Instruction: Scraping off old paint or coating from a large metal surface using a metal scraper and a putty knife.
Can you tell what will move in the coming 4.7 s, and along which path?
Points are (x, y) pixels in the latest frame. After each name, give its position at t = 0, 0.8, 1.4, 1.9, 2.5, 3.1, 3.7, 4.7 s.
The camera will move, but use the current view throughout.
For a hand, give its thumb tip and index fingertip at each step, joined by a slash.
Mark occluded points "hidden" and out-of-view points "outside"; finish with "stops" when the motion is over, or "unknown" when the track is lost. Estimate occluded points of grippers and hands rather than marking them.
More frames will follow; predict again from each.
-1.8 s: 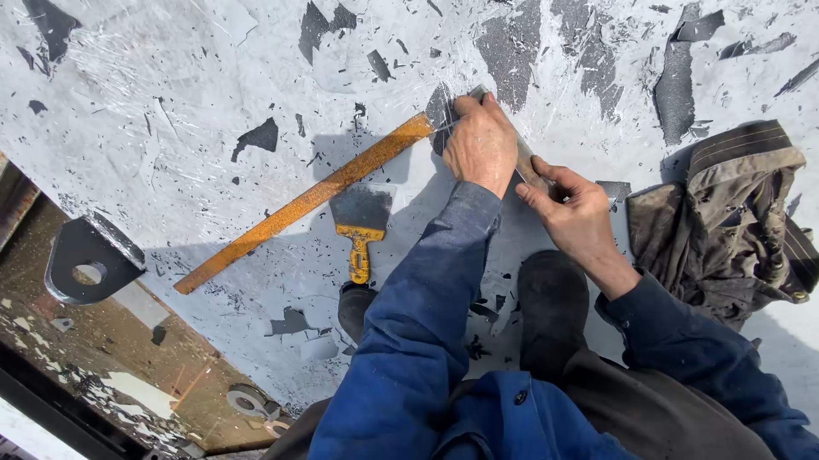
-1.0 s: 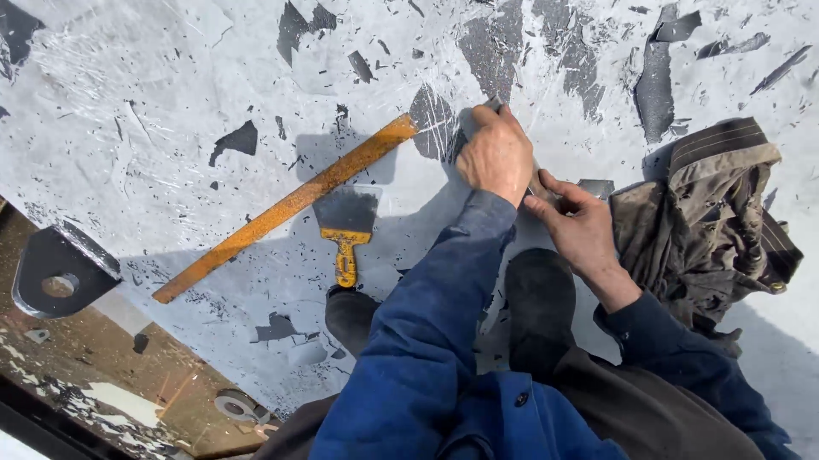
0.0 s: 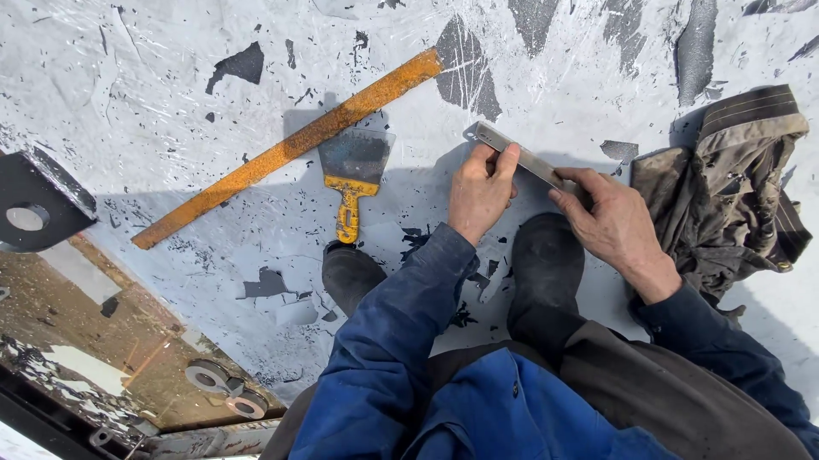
flat steel scraper blade: (530, 162) (530, 139) (518, 139) (605, 128) (604, 132) (612, 129) (603, 136) outside
left hand: (514, 151)/(509, 163) (535, 180)/(542, 180) (509, 177)/(518, 180) (571, 156)/(566, 174) (565, 155)/(569, 173) (578, 164)/(583, 174) (586, 174)/(584, 193) (425, 107)/(411, 95)
right hand: (554, 196)/(563, 173) (542, 166)/(542, 174) (522, 152)/(525, 161) (613, 107)/(625, 111) (611, 98)/(633, 99) (614, 100)/(630, 100) (627, 93)/(632, 99) outside

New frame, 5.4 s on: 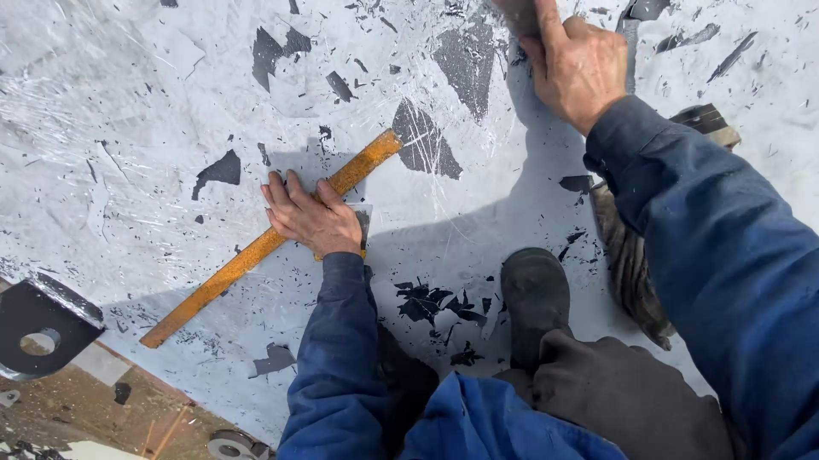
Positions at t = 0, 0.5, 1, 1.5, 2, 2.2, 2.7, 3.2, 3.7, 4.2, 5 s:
flat steel scraper blade: (522, 18) (537, 26) outside (554, 85) (557, 95) (547, 93) (544, 126) (555, 163) (545, 132) (537, 117) (524, 112)
right hand: (553, 27)/(559, 10) (540, 53)/outside (556, 20)/outside (542, 92)/(560, 50) (560, 93)/(596, 39) (539, 136)/(577, 80) (548, 169)/(561, 168) (559, 200)/(561, 201) (528, 178)/(540, 178) (515, 154)/(526, 164) (518, 161)/(536, 166)

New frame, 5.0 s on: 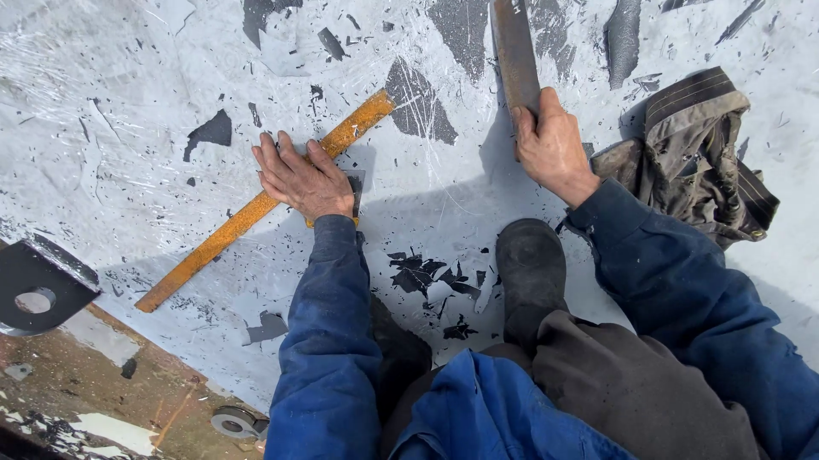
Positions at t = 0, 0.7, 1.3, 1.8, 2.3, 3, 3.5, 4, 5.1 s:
flat steel scraper blade: (518, 66) (557, 61) (541, 73) (519, 105) (474, 141) (497, 127) (559, 98) (539, 98) (471, 132)
right hand: (512, 119)/(530, 125) (531, 107)/(540, 118) (527, 129)/(543, 137) (549, 120)/(564, 132) (501, 163)/(520, 166) (496, 175)/(519, 178) (536, 133)/(552, 148) (536, 136)/(542, 144) (500, 147)/(516, 150)

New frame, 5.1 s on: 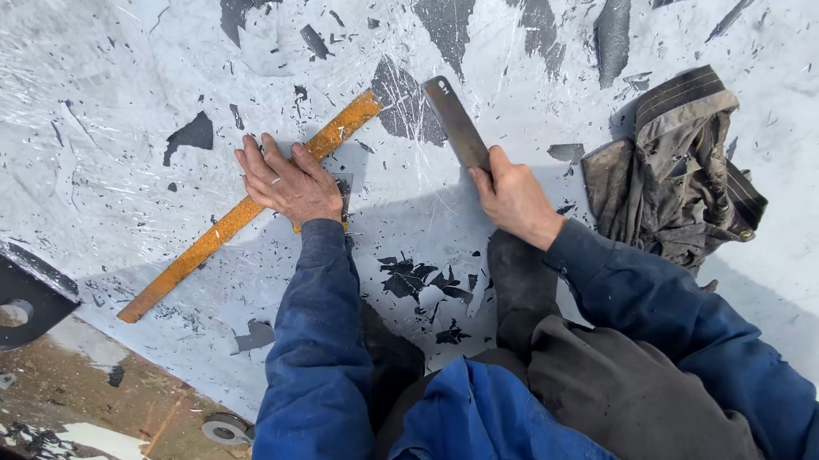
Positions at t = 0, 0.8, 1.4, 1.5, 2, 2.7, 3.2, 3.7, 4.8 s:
flat steel scraper blade: (462, 134) (518, 101) (454, 119) (462, 118) (475, 95) (500, 74) (500, 65) (462, 86) (499, 63)
right hand: (491, 149)/(507, 152) (501, 141)/(520, 145) (486, 152)/(503, 161) (461, 161)/(480, 161) (466, 144)/(484, 149) (493, 122)/(510, 128) (486, 107)/(503, 117) (448, 133)/(460, 141) (482, 110)/(493, 122)

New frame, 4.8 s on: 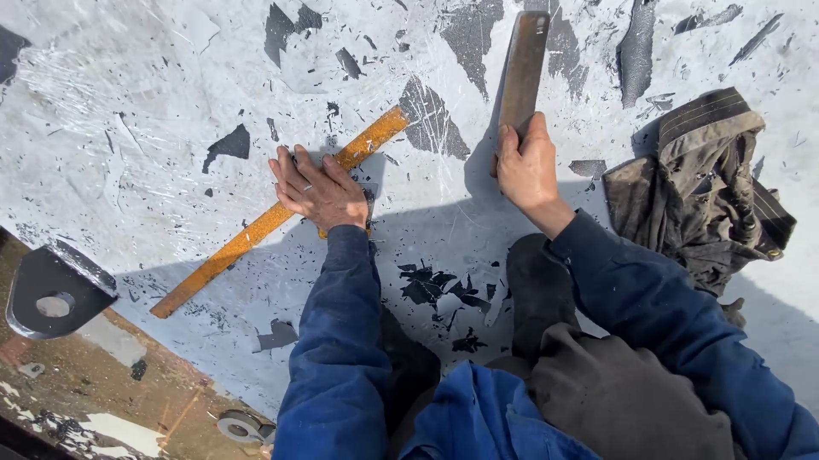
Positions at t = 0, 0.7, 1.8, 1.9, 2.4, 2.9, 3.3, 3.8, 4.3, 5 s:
flat steel scraper blade: (521, 82) (509, 69) (461, 90) (504, 61) (554, 65) (534, 49) (540, 44) (545, 39) (508, 60) (568, 12)
right hand: (504, 126)/(514, 137) (480, 111)/(491, 124) (483, 126)/(500, 132) (480, 115)/(494, 124) (527, 103)/(532, 111) (505, 95)/(516, 108) (523, 88)/(537, 98) (527, 88)/(544, 97) (547, 67)/(570, 74) (571, 33)/(592, 50)

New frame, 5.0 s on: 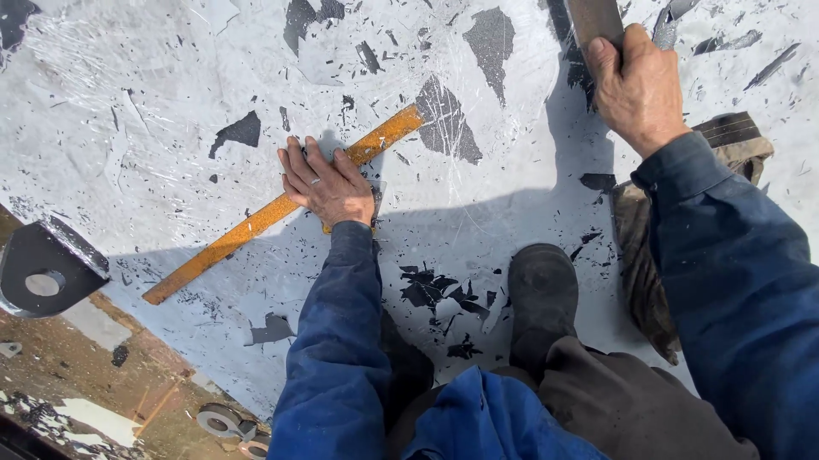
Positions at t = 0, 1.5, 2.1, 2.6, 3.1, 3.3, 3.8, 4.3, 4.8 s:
flat steel scraper blade: (596, 26) (550, 44) (512, 79) (541, 37) (529, 41) (539, 39) (595, 48) (568, 71) (527, 75)
right hand: (598, 46)/(616, 65) (565, 96)/(582, 36) (557, 76)/(577, 22) (559, 80)/(575, 21) (531, 101)/(529, 53) (559, 74)/(575, 19) (571, 89)/(597, 39) (576, 105)/(607, 69) (550, 106)/(577, 60)

